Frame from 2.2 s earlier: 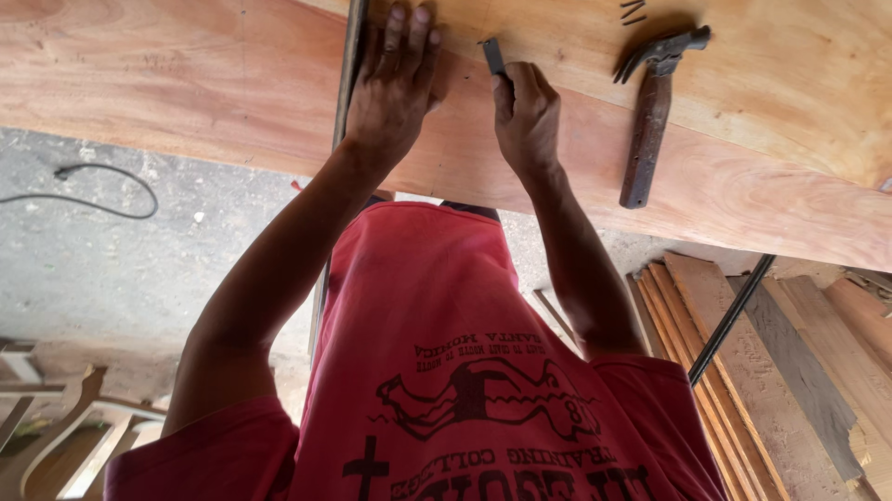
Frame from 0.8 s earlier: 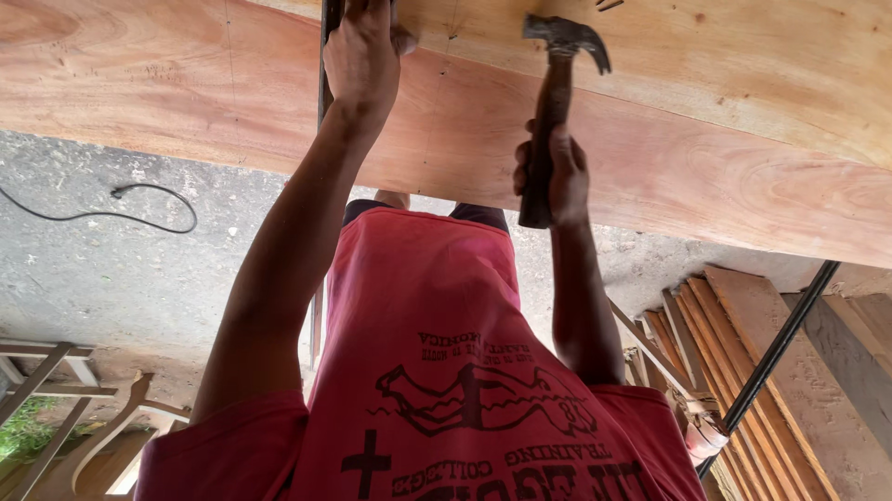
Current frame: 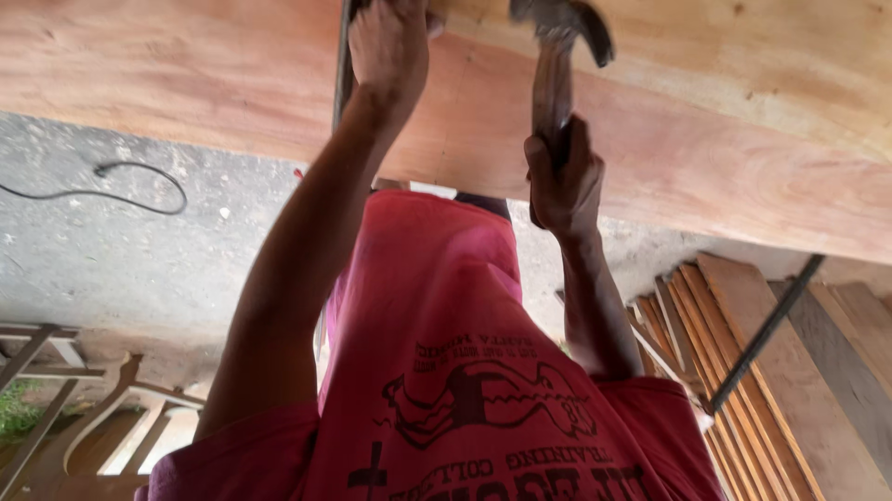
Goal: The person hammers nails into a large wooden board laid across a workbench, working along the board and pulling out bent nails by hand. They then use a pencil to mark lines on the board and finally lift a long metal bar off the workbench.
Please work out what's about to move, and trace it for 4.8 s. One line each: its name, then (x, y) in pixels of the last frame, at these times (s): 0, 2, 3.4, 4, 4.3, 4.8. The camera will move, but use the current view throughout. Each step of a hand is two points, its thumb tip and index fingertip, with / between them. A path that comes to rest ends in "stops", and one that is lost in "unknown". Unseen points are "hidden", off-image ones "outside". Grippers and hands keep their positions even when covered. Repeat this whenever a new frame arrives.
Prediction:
claw hammer: (553, 90) (530, 92) (525, 95) (632, 204) (624, 201) (633, 201)
left hand: (423, 14)/(416, 17) (427, 13)/(415, 35) unknown
right hand: (538, 138)/(546, 134) (521, 136)/(544, 123) (520, 134)/(549, 128) (609, 214)/(602, 215) (592, 216)/(593, 214) (605, 215)/(605, 214)

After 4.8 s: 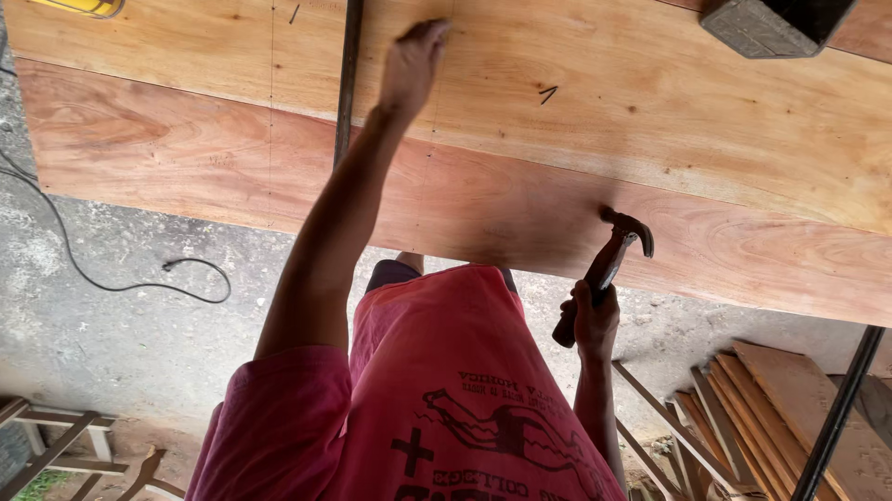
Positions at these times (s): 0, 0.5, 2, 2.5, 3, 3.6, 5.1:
claw hammer: (604, 270) (610, 273) (491, 107) (521, 111) (487, 106) (556, 101) (522, 145)
left hand: (451, 27)/(456, 12) (455, 42)/(450, 40) (429, 49)/(425, 8) (422, 59)/(415, 26) (411, 68)/(423, 36) (411, 64)/(410, 16) (404, 66)/(409, 20)
right hand: (582, 284)/(584, 284) (593, 282)/(585, 288) (487, 157)/(509, 145) (498, 157)/(521, 148) (487, 153)/(511, 146) (573, 123)/(540, 142) (507, 185)/(507, 189)

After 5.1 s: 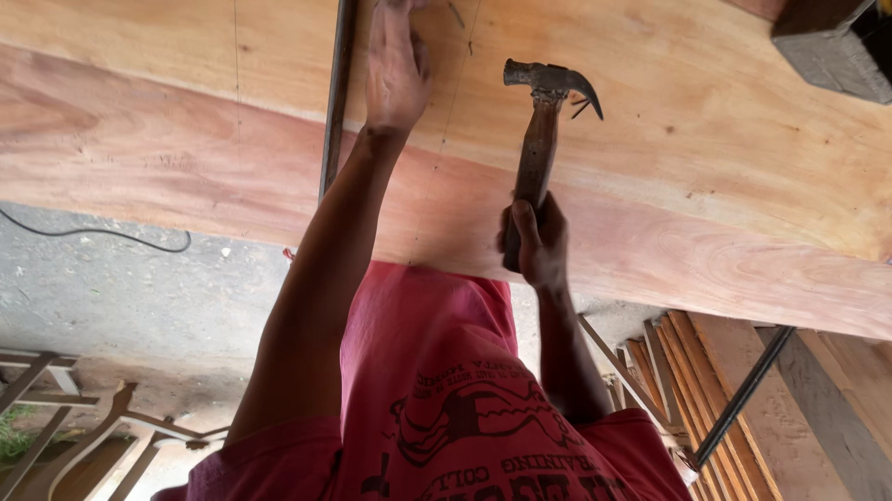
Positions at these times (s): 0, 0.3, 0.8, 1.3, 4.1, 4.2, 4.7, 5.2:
claw hammer: (538, 153) (554, 150) (573, 124) (573, 102) (527, 102) (510, 98) (570, 238) (639, 244)
left hand: (403, 37)/outside (420, 31)/outside (424, 38)/outside (422, 35)/outside (413, 4)/outside outside (520, 79)/(517, 84) (529, 57)/(527, 47)
right hand: (518, 200)/(515, 199) (600, 170)/(593, 148) (646, 66)/(594, 87) (646, 45)/(593, 64) (508, 163)/(532, 151) (504, 157)/(526, 148) (554, 278)/(559, 271) (618, 283)/(610, 286)

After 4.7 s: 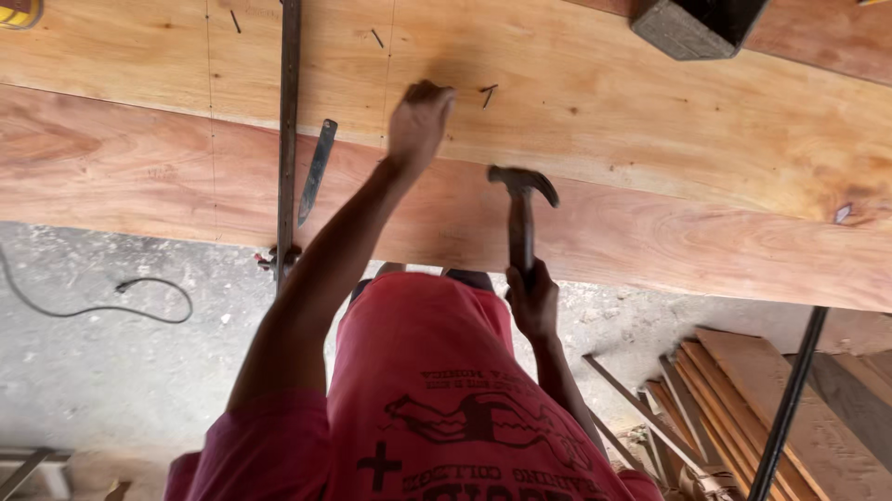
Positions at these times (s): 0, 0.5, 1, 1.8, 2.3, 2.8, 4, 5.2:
claw hammer: (520, 230) (584, 227) (551, 176) (509, 96) (470, 47) (459, 30) (449, 47) (439, 38)
left hand: (447, 95)/(447, 100) (457, 83)/(454, 76) outside outside outside outside (360, 10)/outside outside
right hand: (511, 267)/(517, 264) (572, 266)/(568, 273) (541, 219)/(532, 224) (491, 156)/(489, 156) (463, 111)/(478, 101) (453, 93)/(472, 77) (442, 106)/(463, 104) (439, 82)/(461, 87)

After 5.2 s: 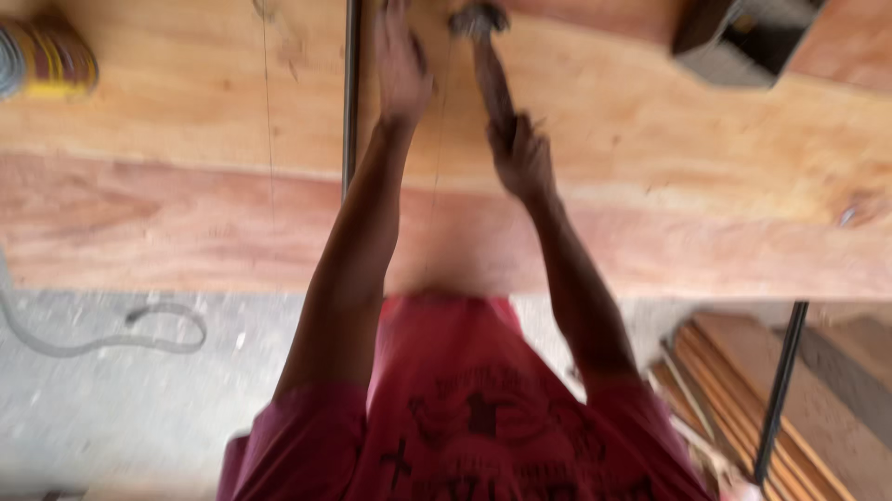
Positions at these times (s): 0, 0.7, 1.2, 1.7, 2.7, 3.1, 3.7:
claw hammer: (491, 78) (566, 247) (547, 247) (548, 273) (528, 441) (552, 437) (567, 433)
long metal bar clamp: (350, 109) (350, 109) (336, 273) (343, 256) (516, 242) (701, 282) (762, 321)
left hand: (412, 28)/outside (325, 313)/(273, 307) (337, 384)/(325, 376) (346, 376)/(336, 365) (523, 410)/(509, 378) (540, 407)/(531, 379) (440, 389)/(419, 364)
right hand: (491, 120)/(510, 123) (560, 280)/(587, 270) (531, 277)/(559, 265) (522, 294)/(550, 286) (511, 444)/(517, 449) (538, 443)/(541, 440) (554, 431)/(550, 438)

